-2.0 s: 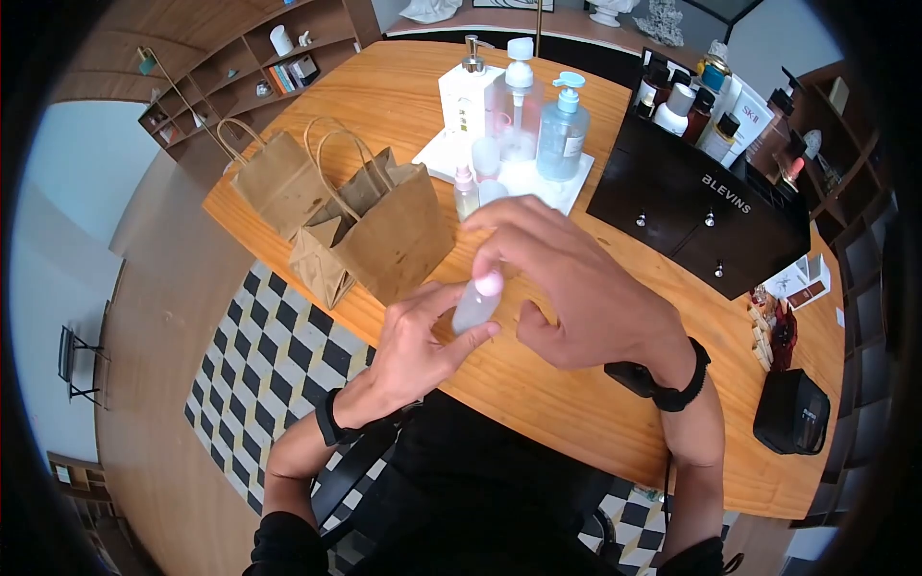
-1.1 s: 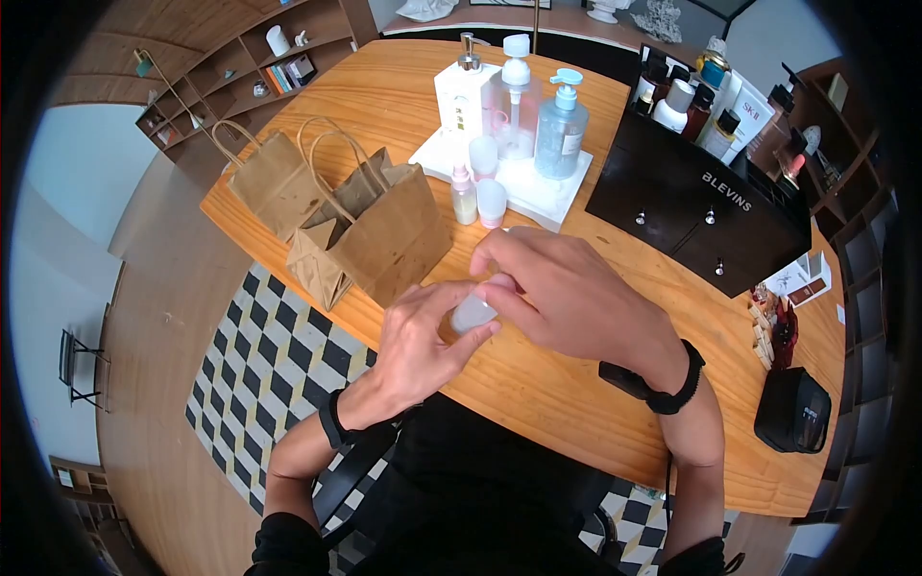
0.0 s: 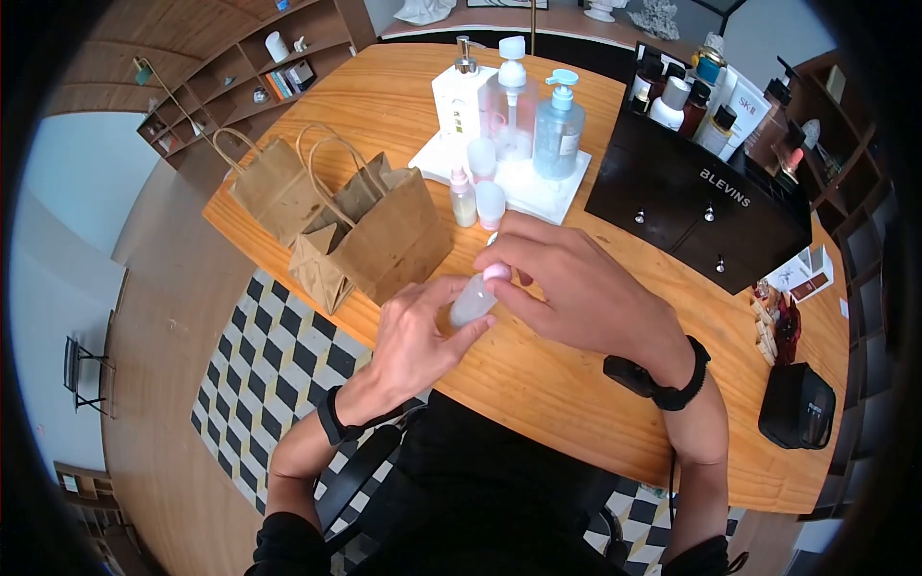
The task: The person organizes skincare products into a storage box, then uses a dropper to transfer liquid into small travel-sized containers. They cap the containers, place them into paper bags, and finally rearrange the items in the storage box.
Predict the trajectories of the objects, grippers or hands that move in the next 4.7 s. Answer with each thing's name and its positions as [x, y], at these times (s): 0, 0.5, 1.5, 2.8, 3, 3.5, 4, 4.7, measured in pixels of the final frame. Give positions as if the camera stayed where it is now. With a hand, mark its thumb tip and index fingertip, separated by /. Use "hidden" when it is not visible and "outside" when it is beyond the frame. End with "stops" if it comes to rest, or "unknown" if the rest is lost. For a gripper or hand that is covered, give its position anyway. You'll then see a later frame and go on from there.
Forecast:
small frosted travel bottle: [473, 300] [455, 292] [460, 289] [466, 274] stops
small round pink cap: [497, 272] [551, 252] stops
gold-collared dropper: hidden [515, 240] [513, 237] [514, 234] [513, 233] [526, 221] [529, 222] [527, 208]
left hand: [490, 320]/[475, 285] [469, 315]/[449, 279] [472, 315]/[453, 278] [477, 293]/[462, 264] stops
right hand: [501, 283]/[504, 273] [554, 248]/[549, 235] [519, 232]/[514, 225] [521, 228]/[522, 229] [518, 229]/[520, 229] [535, 216]/[532, 211] [538, 212]/[536, 208] [540, 198]/[534, 195]

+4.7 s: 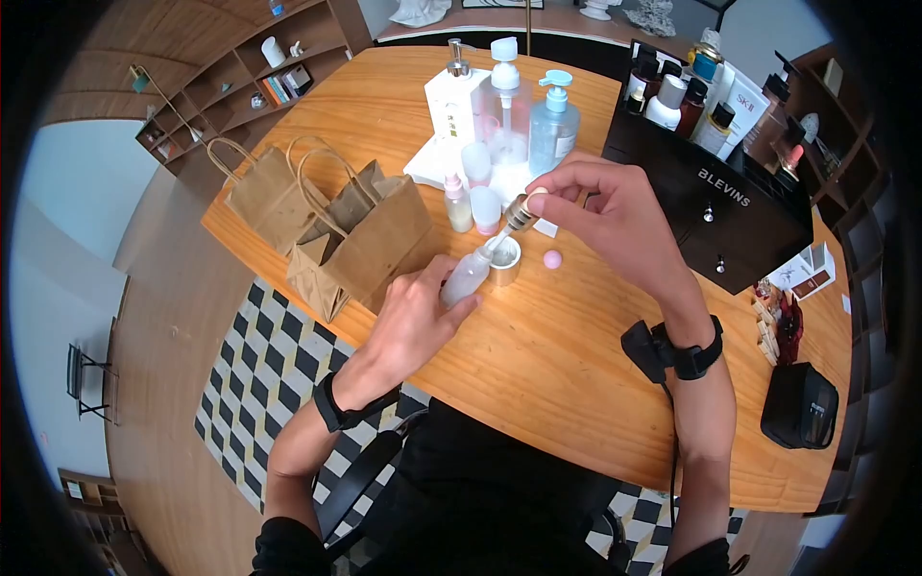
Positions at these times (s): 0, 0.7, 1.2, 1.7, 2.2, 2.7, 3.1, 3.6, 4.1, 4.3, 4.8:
small frosted travel bottle: [465, 278] [468, 277] [467, 277] [466, 278] [465, 283] [458, 285] [462, 287] [471, 298] [474, 305] stops
small round pink cap: [552, 259] [552, 259] [552, 259] [552, 259] [552, 259] [552, 259] [551, 258] [553, 223] [494, 285] stops
gold-collared dropper: [520, 213] [507, 225] [507, 223] [510, 220] [526, 201] [509, 242] stops
left hand: [474, 300]/[459, 270] [480, 301]/[463, 269] [478, 301]/[461, 267] [478, 301]/[461, 267] [475, 307]/[458, 273] [468, 310]/[453, 278] [473, 311]/[456, 279] [482, 324]/[469, 289] [490, 330]/[476, 294] stops
right hand: [532, 203]/[527, 199] [518, 212]/[516, 211] [519, 210]/[519, 211] [518, 205]/[518, 208] [536, 190]/[530, 184] [517, 226]/[517, 222] [551, 252]/[553, 245] [561, 232]/[560, 224] [505, 292]/[490, 278] [502, 294]/[488, 279] [496, 299]/[500, 283]

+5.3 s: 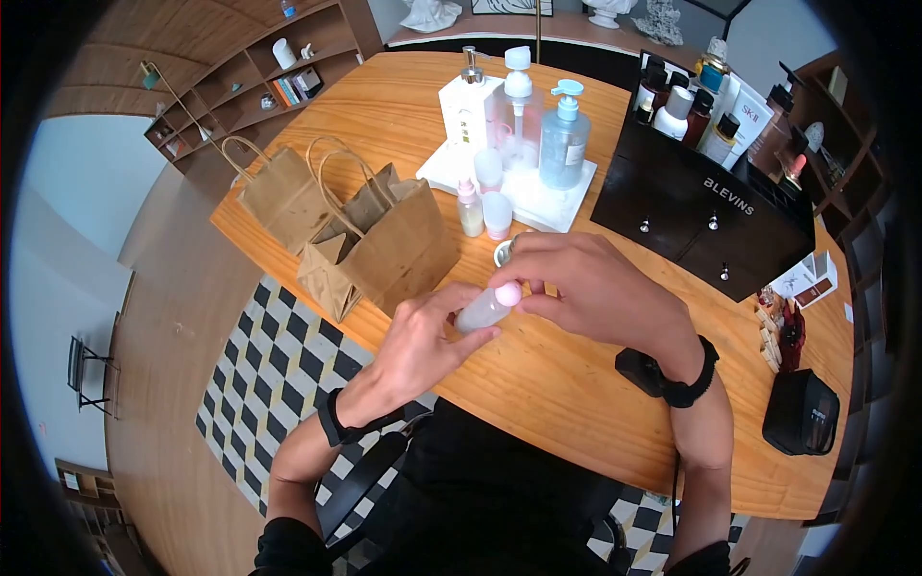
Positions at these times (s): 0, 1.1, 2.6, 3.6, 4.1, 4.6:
small frosted travel bottle: [483, 311] [483, 314] [507, 259] [461, 352] hidden hidden
small round pink cap: [509, 294] [510, 295] [546, 228] [456, 350] [451, 369] hidden
brown paper bag with handles: [398, 246] [398, 246] [393, 252] [445, 335] [459, 364] [439, 332]
left hand: [494, 334]/[483, 299] [494, 338]/[482, 301] [358, 270]/[340, 252] [441, 401]/[425, 392] [439, 414]/[431, 408] [425, 379]/[383, 336]
right hand: [511, 309]/[506, 285] [522, 312]/[512, 291] [535, 238]/[544, 228] [503, 354]/[469, 329] [494, 354]/[474, 335] [496, 312]/[477, 295]

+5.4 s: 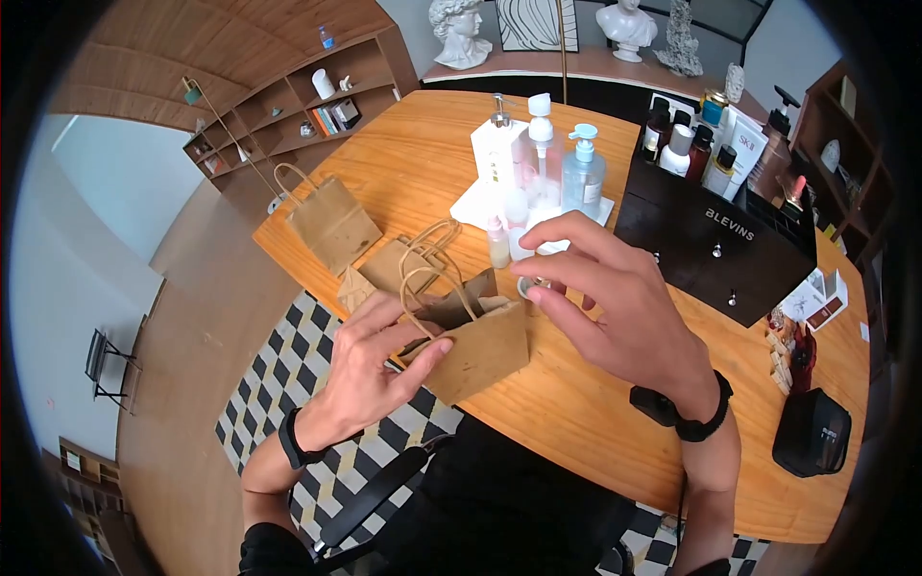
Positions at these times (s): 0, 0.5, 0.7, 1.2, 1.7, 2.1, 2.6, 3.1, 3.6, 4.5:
brown paper bag with handles: [470, 343] [390, 216] [392, 161] [394, 180] stops
brown paper bag with handles: [389, 271] [389, 271] [389, 271] [389, 271] [389, 271] [389, 271] [394, 276] [371, 312] [430, 323] [433, 342]
left hand: [438, 342]/[431, 330] [350, 172]/[339, 180] [365, 133]/[355, 139] [374, 150]/[365, 154] [371, 154]/[364, 154] [343, 171]/[327, 148] [389, 316]/[346, 262] [333, 372]/[329, 284] [377, 404]/[391, 293] [356, 312]/[414, 262]
right hand: [542, 294]/[526, 276] [554, 297]/[541, 282] [552, 300]/[542, 286] [546, 307]/[546, 294] [536, 315]/[536, 305] [541, 312]/[542, 307] [545, 308]/[544, 306] [546, 277]/[551, 272] [536, 273]/[526, 264] [529, 360]/[498, 370]

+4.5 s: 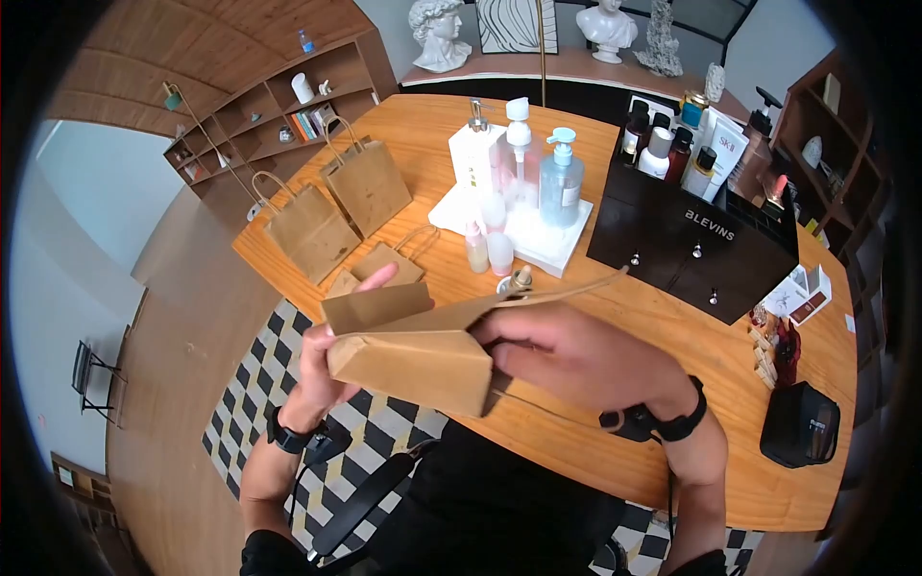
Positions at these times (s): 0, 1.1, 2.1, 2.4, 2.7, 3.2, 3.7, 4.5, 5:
brown paper bag with handles: [413, 353] [502, 407] [501, 405] [503, 393] [488, 384] [403, 314] [407, 283] stops
frosted squeeze tube: [500, 249] [500, 249] [500, 249] [500, 249] [500, 249] [500, 249] [500, 249] [522, 227] [489, 332]
wide pink tube cap: [501, 269] [501, 269] [501, 269] [501, 269] [501, 269] [501, 269] [501, 269] [512, 252] [479, 307]
left hand: [336, 324]/[393, 271] [405, 372]/[450, 357] [455, 450]/[427, 412] [453, 433]/[419, 407] [442, 417]/[412, 398] [399, 364]/[374, 338] [417, 341]/[380, 315] [463, 405]/[446, 401] [495, 360]/[481, 328]
right hand: [509, 368]/[479, 378] [500, 443]/[477, 422] [530, 436]/[526, 417] [490, 451]/[455, 406] [498, 438]/[469, 407] [552, 276]/[531, 261] [552, 251]/[551, 247] [518, 238]/[526, 224] [510, 328]/[504, 309]

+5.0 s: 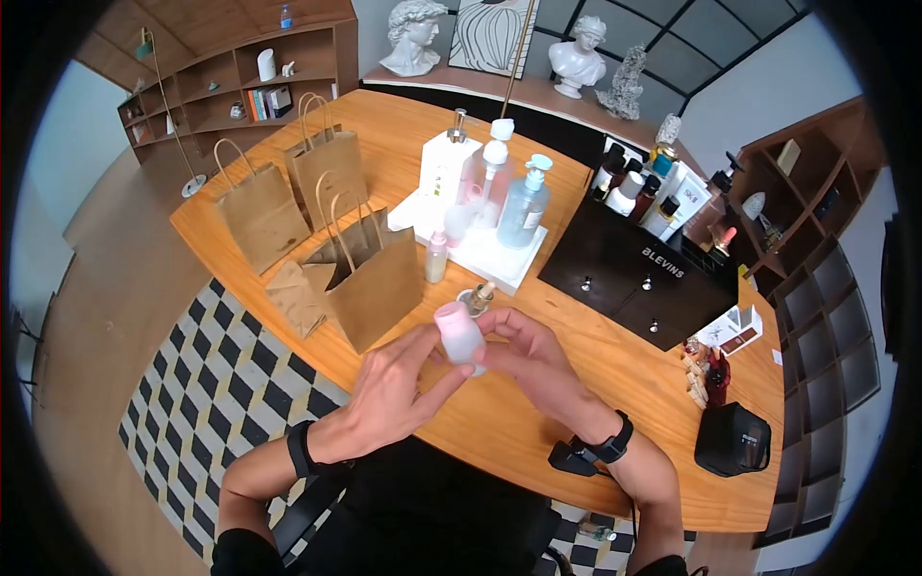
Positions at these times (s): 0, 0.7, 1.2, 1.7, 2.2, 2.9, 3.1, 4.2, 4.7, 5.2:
frosted squeeze tube: [462, 343] [456, 358] [459, 379] [444, 384] [448, 383] [447, 373] [447, 370] [440, 362] [437, 340] [443, 324]
wide pink tube cap: [451, 317] [486, 336] [481, 359] [464, 369] [470, 374] [471, 360] [473, 355] [512, 330] stops
left hand: [464, 370]/[450, 338] [455, 387]/[447, 328] [469, 398]/[455, 373] [453, 396]/[447, 373] [456, 394]/[453, 370] [455, 386]/[447, 362] [454, 384]/[445, 358] [447, 379]/[435, 353] [444, 358]/[431, 332] [451, 343]/[436, 319]
right hand: [481, 340]/[474, 321] [462, 326]/[478, 329] [454, 353]/[480, 352] [450, 374]/[463, 353] [467, 391]/[468, 367] [470, 381]/[463, 342] [479, 374]/[468, 339] [486, 295]/[486, 289] stops

